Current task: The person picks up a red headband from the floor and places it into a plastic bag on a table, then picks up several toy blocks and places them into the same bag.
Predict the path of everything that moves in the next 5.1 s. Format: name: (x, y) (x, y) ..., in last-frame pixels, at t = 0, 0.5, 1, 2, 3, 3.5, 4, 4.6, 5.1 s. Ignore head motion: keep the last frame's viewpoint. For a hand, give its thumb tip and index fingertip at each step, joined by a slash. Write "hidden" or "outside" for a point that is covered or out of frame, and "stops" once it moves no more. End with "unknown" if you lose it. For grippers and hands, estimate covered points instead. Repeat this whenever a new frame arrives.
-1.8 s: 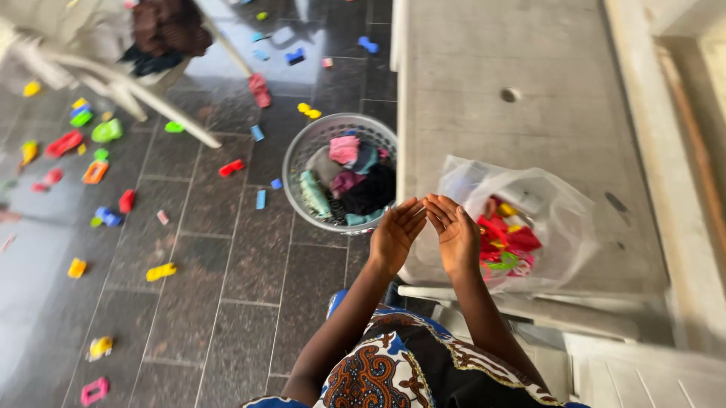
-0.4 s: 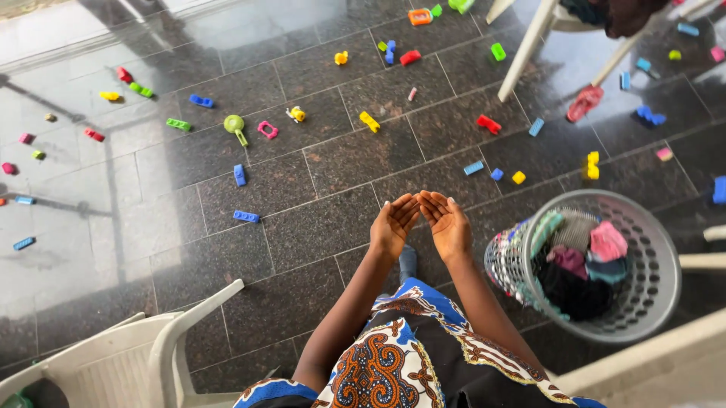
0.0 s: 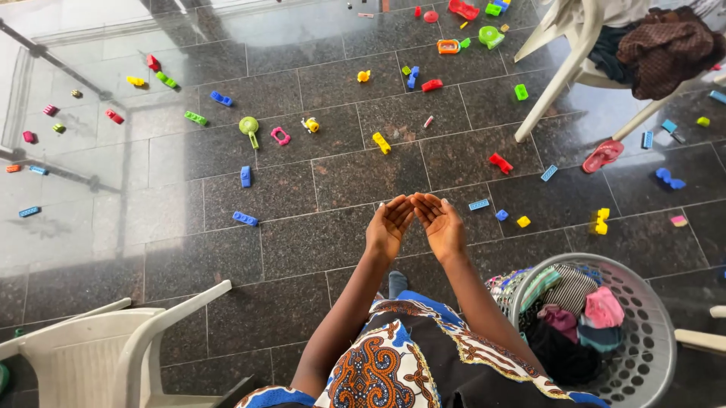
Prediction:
left hand: (381, 203)/(403, 196) (388, 172)/(409, 169) (416, 119)/(436, 124) (495, 81)/(514, 88) (589, 54)/(598, 72) (564, 80)/(566, 97) (533, 125)/(532, 136) (481, 126)/(473, 136) (495, 129)/(492, 137)
right hand: (444, 199)/(426, 195) (448, 172)/(432, 168) (471, 135)/(458, 126) (554, 99)/(542, 88) (626, 85)/(621, 73) (589, 104)/(580, 98) (550, 140)/(540, 139) (501, 152)/(501, 153) (515, 153)/(511, 156)

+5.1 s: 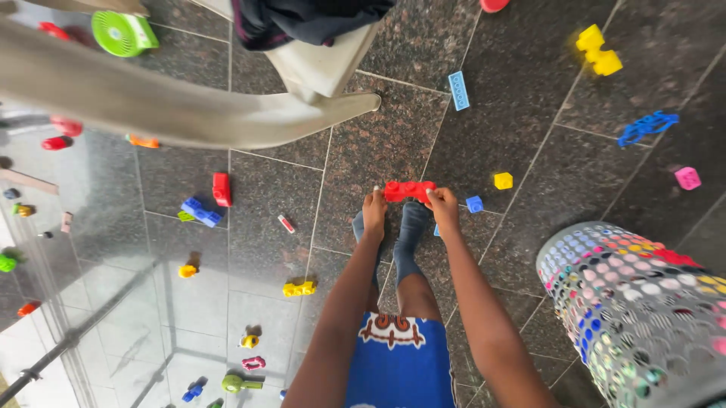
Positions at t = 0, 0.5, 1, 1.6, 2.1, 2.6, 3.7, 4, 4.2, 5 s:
long red toy block: (410, 192) (444, 259) (480, 379) outside outside outside outside outside outside outside
left hand: (376, 187)/(385, 191) (427, 241)/(412, 209) (467, 348)/(475, 309) outside outside outside outside outside outside outside
right hand: (429, 189)/(429, 193) (477, 286)/(489, 254) outside/(503, 386) outside outside outside outside outside outside outside

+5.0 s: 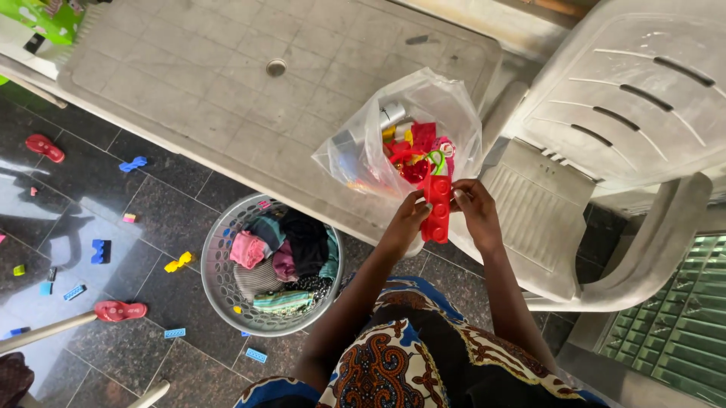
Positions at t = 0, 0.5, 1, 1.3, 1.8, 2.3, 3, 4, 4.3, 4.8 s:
long red toy block: (437, 209) (441, 170) (409, 121) (391, 125) (390, 130) (381, 135) (382, 139) (374, 141) (376, 139) (388, 138)
curved blue toy block: (349, 167) (349, 167) (349, 167) (349, 167) (349, 167) (349, 167) hidden (400, 143) (405, 132) (403, 129)
left hand: (428, 207)/(430, 191) (436, 182)/(431, 156) (399, 124)/(390, 108) (385, 123)/(373, 112) (386, 125)/(371, 116) (379, 131)/(361, 120) (378, 136)/(364, 124) (370, 137)/(353, 131) (370, 137)/(358, 129) (385, 135)/(375, 132)
right hand: (458, 191)/(453, 187) (450, 135)/(444, 134) (423, 96)/(410, 97) (407, 99)/(396, 103) (394, 110)/(388, 114) (362, 150)/(363, 152) (366, 146)/(366, 150) (420, 121)/(407, 121) (436, 109)/(423, 109) (437, 104)/(424, 107)

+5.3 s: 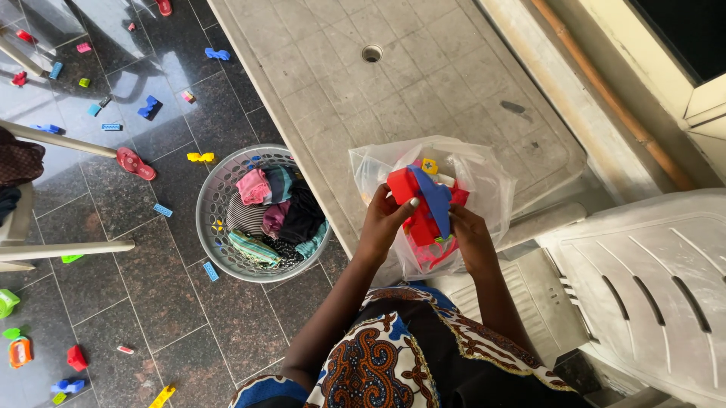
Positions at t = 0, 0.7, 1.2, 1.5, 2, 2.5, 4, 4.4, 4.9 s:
long red toy block: (412, 206) (420, 214) (415, 212) (413, 210) (417, 206) (426, 184) (405, 185) stops
curved blue toy block: (433, 201) (447, 207) (438, 209) (433, 207) (437, 203) (446, 200) (420, 187) stops
left hand: (414, 201)/(407, 185) (421, 208)/(421, 192) (422, 208)/(412, 188) (424, 208)/(411, 186) (425, 202)/(421, 183) (448, 200)/(441, 185) (423, 202)/(404, 178) (421, 201)/(396, 168) (423, 198)/(400, 174)
right hand: (450, 214)/(438, 208) (470, 202)/(450, 194) (447, 212)/(444, 193) (438, 215)/(442, 191) (440, 212)/(448, 187) (482, 197)/(472, 182) (433, 205)/(435, 187) (424, 220)/(423, 207) (433, 214)/(431, 193)

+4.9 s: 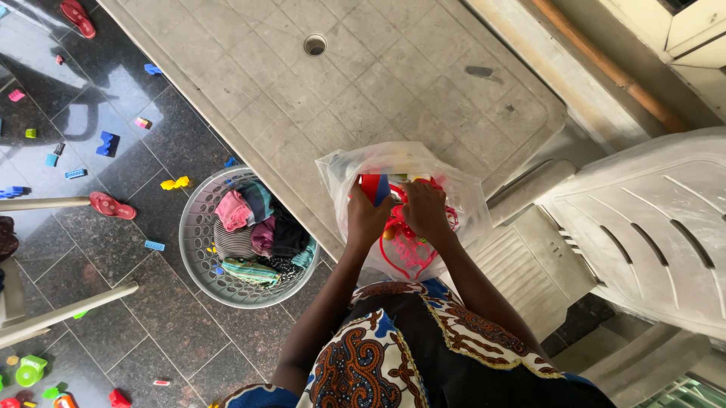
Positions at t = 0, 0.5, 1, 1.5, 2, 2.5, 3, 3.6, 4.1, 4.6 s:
long red toy block: (370, 187) (369, 189) (372, 190) (376, 184) (372, 202) (322, 255) (275, 295) (243, 331) (229, 345) (251, 324)
curved blue toy block: (383, 188) (383, 192) (385, 191) (391, 186) (392, 212) (347, 254) (296, 283) (264, 320) (251, 334) (268, 312)
small yellow toy block: hidden hidden hidden (412, 182) (417, 199) (360, 231) (302, 276) (281, 293) (263, 315) (259, 316)
left hand: (392, 197)/(364, 176) (391, 200)/(371, 181) (392, 202)/(374, 181) (400, 199)/(371, 176) (398, 219)/(388, 190) (352, 265)/(324, 221) (293, 287)/(266, 271) (259, 314)/(228, 312) (246, 327)/(214, 326) (244, 312)/(252, 295)
right hand: (408, 206)/(402, 186) (391, 171)/(394, 163) (393, 175)/(394, 170) (425, 190)/(423, 184) (413, 218)/(424, 188) (365, 249)/(360, 217) (315, 286)/(294, 257) (291, 300)/(275, 271) (273, 326)/(257, 293) (272, 329)/(255, 287)

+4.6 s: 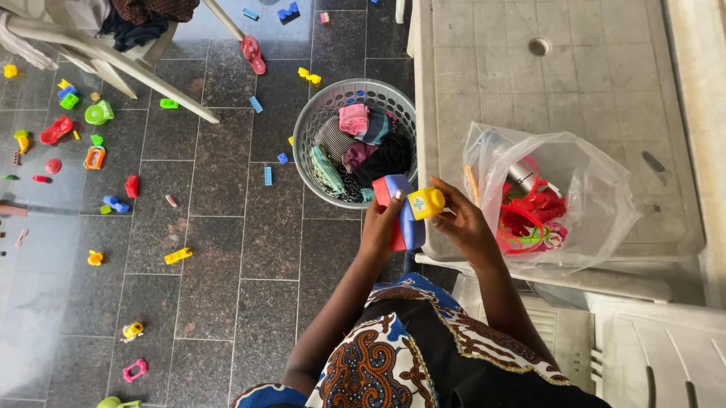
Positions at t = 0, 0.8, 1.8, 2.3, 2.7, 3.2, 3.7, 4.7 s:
long red toy block: (387, 209) (408, 221) (426, 227) (504, 218) (555, 193) (530, 171) (511, 182) (488, 157)
curved blue toy block: (407, 211) (425, 223) (439, 224) (533, 220) (593, 190) (562, 165) (536, 176) (541, 150)
small yellow toy block: (425, 203) (447, 210) (464, 220) (554, 219) (603, 199) (559, 184) (540, 183) (520, 152)
left hand: (398, 193)/(401, 189) (406, 208)/(422, 214) (436, 237)/(441, 231) (520, 235)/(517, 223) (565, 212)/(566, 170) (572, 210)/(556, 177) (574, 200)/(557, 182) (548, 161)/(577, 163)
right hand: (430, 220)/(433, 182) (464, 230)/(468, 204) (473, 227)/(478, 212) (554, 234)/(568, 209) (600, 203)/(618, 191) (562, 180)/(579, 174) (546, 181)/(562, 178) (599, 184)/(579, 179)

